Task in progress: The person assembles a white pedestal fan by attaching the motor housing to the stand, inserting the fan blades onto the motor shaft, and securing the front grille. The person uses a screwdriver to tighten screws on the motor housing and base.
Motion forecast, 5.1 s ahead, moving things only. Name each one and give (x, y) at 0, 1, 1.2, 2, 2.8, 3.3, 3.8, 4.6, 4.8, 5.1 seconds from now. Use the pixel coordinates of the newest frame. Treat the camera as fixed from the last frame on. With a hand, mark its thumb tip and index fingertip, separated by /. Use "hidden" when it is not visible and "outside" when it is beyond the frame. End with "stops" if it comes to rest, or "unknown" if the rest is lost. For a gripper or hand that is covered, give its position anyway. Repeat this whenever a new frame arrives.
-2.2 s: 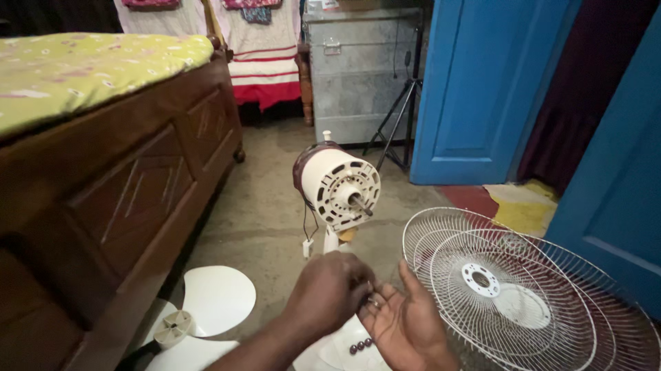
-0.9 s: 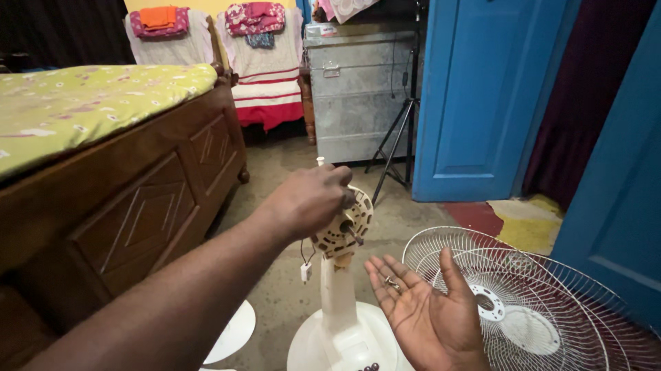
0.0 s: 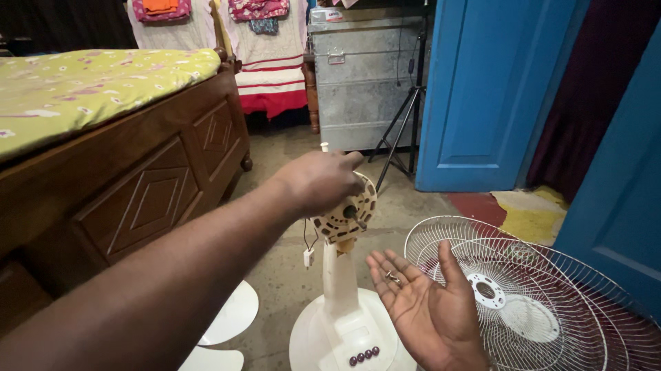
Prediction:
small metal screws: (393, 277) (389, 279) (388, 279) (389, 279) (390, 279) (391, 278) (391, 280) (389, 279) (387, 279) (383, 290)
left hand: (341, 197)/(352, 196) (355, 189)/(353, 188) (351, 192)/(356, 193) (351, 195)/(345, 195) (356, 188)/(353, 185) (360, 185)/(353, 183) (348, 193)/(343, 196) (357, 192)/(360, 187) (375, 219)/(381, 212) (377, 280)/(378, 272)
right hand: (449, 241)/(386, 255) (445, 242)/(383, 256) (443, 243)/(382, 254) (443, 241)/(383, 254) (444, 242)/(382, 255) (446, 242)/(383, 254) (448, 243)/(385, 255) (445, 242)/(383, 253) (443, 244)/(379, 256) (435, 244)/(370, 258)

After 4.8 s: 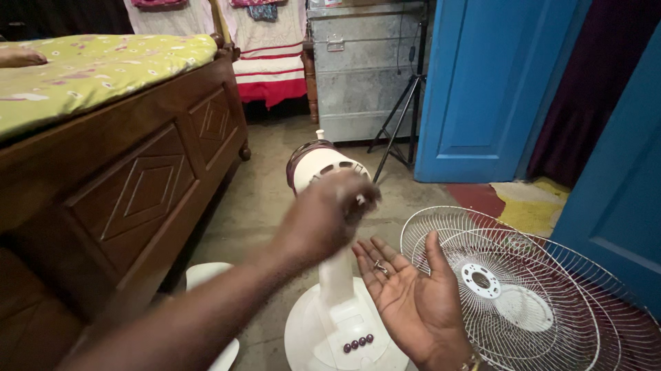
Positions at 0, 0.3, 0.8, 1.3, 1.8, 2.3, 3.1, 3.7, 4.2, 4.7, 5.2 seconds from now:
white fan body with motor and stand: (335, 258) (335, 258) (335, 258) (335, 258) (335, 258) (335, 258) (335, 258) (335, 258) (335, 258) (335, 258) (324, 192)
small metal screws: (380, 267) (375, 277) (369, 292) hidden hidden hidden hidden hidden hidden hidden hidden
left hand: (369, 206)/(374, 199) (369, 268)/(371, 260) (297, 297)/(301, 291) outside outside outside outside outside/(243, 368) (288, 245)/(283, 233) (302, 200)/(287, 191) (312, 210)/(311, 204)
right hand: (436, 232)/(372, 244) (428, 232)/(363, 246) (413, 256)/(358, 268) outside outside outside outside (338, 318)/(343, 317) (398, 213)/(380, 224) (366, 192)/(369, 202) (353, 152)/(366, 160)

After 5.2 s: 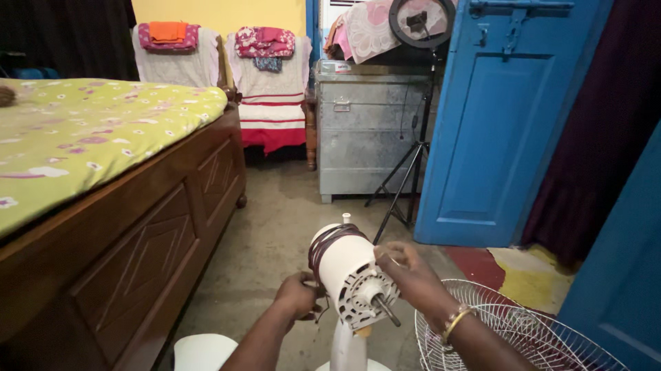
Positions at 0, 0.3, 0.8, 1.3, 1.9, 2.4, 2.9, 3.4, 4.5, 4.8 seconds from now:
dark power cord with white plug: (318, 250) (318, 243) (323, 244) (315, 254) (335, 234) (318, 246) (324, 241) (322, 245) (321, 248) (334, 239)
left hand: (322, 290)/(320, 281) (297, 255)/(291, 258) (347, 216)/(337, 206) (338, 239)/(330, 230) (335, 228)/(331, 223) (338, 228)/(324, 230) (322, 219)/(325, 215) (343, 214)/(335, 209) (311, 219)/(306, 216) (337, 233)/(324, 232)
right hand: (378, 250)/(385, 250) (377, 253)/(374, 258) (366, 242)/(373, 227) (357, 237)/(354, 236) (354, 228)/(354, 228) (370, 238)/(377, 233) (356, 235)/(355, 236) (363, 228)/(368, 233) (357, 227)/(357, 223) (371, 232)/(374, 226)

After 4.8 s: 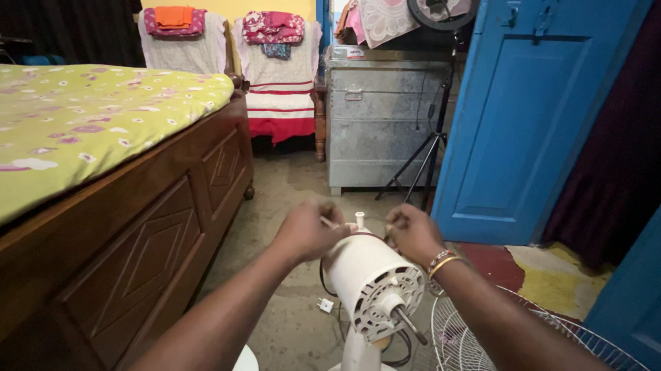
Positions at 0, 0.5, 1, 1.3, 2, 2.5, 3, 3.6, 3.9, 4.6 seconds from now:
white fan body with motor and stand: (373, 307) (373, 307) (373, 307) (373, 307) (372, 316) (376, 321) (377, 327) (377, 344) (378, 349) (378, 343)
dark power cord with white plug: (346, 236) (333, 240) (354, 204) (321, 245) (398, 350) stops
white wire fan grille with ring hub: (522, 350) (522, 350) (522, 350) (522, 350) (522, 350) (522, 350) (522, 350) (522, 350) outside outside
left hand: (350, 232)/(335, 230) (319, 265)/(318, 242) (337, 192)/(334, 186) (356, 202)/(346, 190) (376, 245)/(357, 231) (373, 256)/(324, 253) (373, 259)/(330, 255) (362, 255)/(347, 259) (361, 251)/(344, 256) (363, 250)/(334, 255)
right hand: (387, 229)/(390, 223) (373, 234)/(372, 234) (374, 234)/(370, 228) (379, 234)/(378, 227) (406, 251)/(377, 261) (422, 277)/(396, 285) (463, 332)/(445, 342) outside outside outside

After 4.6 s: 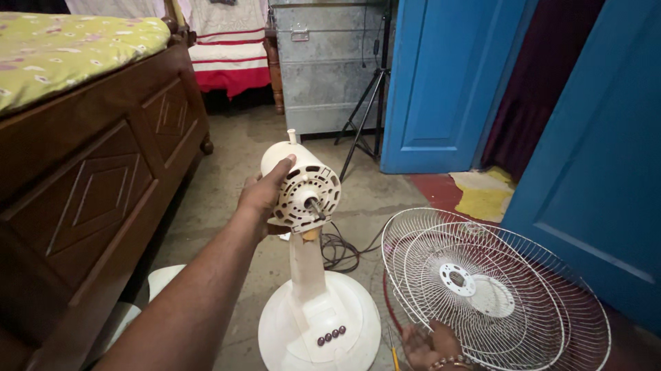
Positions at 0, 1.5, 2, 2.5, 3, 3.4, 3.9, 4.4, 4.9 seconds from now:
white fan body with motor and stand: (306, 229) (301, 227) (304, 224) (304, 225) (299, 225) (301, 227) (298, 225) (301, 236) (322, 247)
white wire fan grille with ring hub: (456, 279) (487, 289) (490, 289) (485, 287) stops
left hand: (293, 160)/(275, 175) (287, 157)/(268, 171) (290, 156)/(274, 172) (290, 158)/(277, 176) (285, 155)/(289, 175) (269, 214)/(269, 207) (322, 229)/(296, 218) (333, 254)/(324, 235) (348, 274)/(342, 246)
right hand: (435, 327)/(417, 328) (443, 317)/(436, 313) (442, 313)/(433, 311) (418, 282)/(406, 284) (385, 274)/(374, 275) (367, 277)/(354, 279) (368, 284)/(359, 287) (366, 280)/(358, 284) (362, 274)/(355, 277)

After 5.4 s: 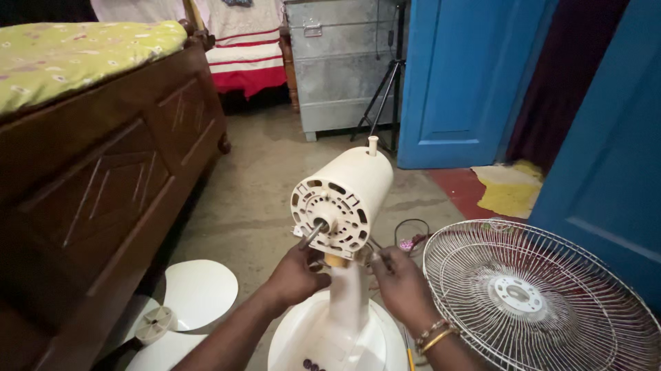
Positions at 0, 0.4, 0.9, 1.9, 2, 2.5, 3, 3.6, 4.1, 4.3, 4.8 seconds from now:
left hand: (328, 281)/(327, 242) (352, 269)/(350, 241) (348, 270)/(350, 244) (347, 270)/(354, 247) (348, 270)/(354, 247) (349, 267)/(351, 245) (366, 286)/(340, 256) (360, 272)/(363, 246) (361, 266)/(366, 247) stops
right hand: (373, 260)/(374, 262) (365, 259)/(363, 273) (357, 252)/(362, 259) (356, 254)/(365, 257) (358, 253)/(366, 258) (356, 254)/(360, 261) (370, 259)/(366, 266) (364, 260)/(363, 255) (363, 260)/(366, 251) (360, 263)/(366, 248) (360, 258)/(368, 255)

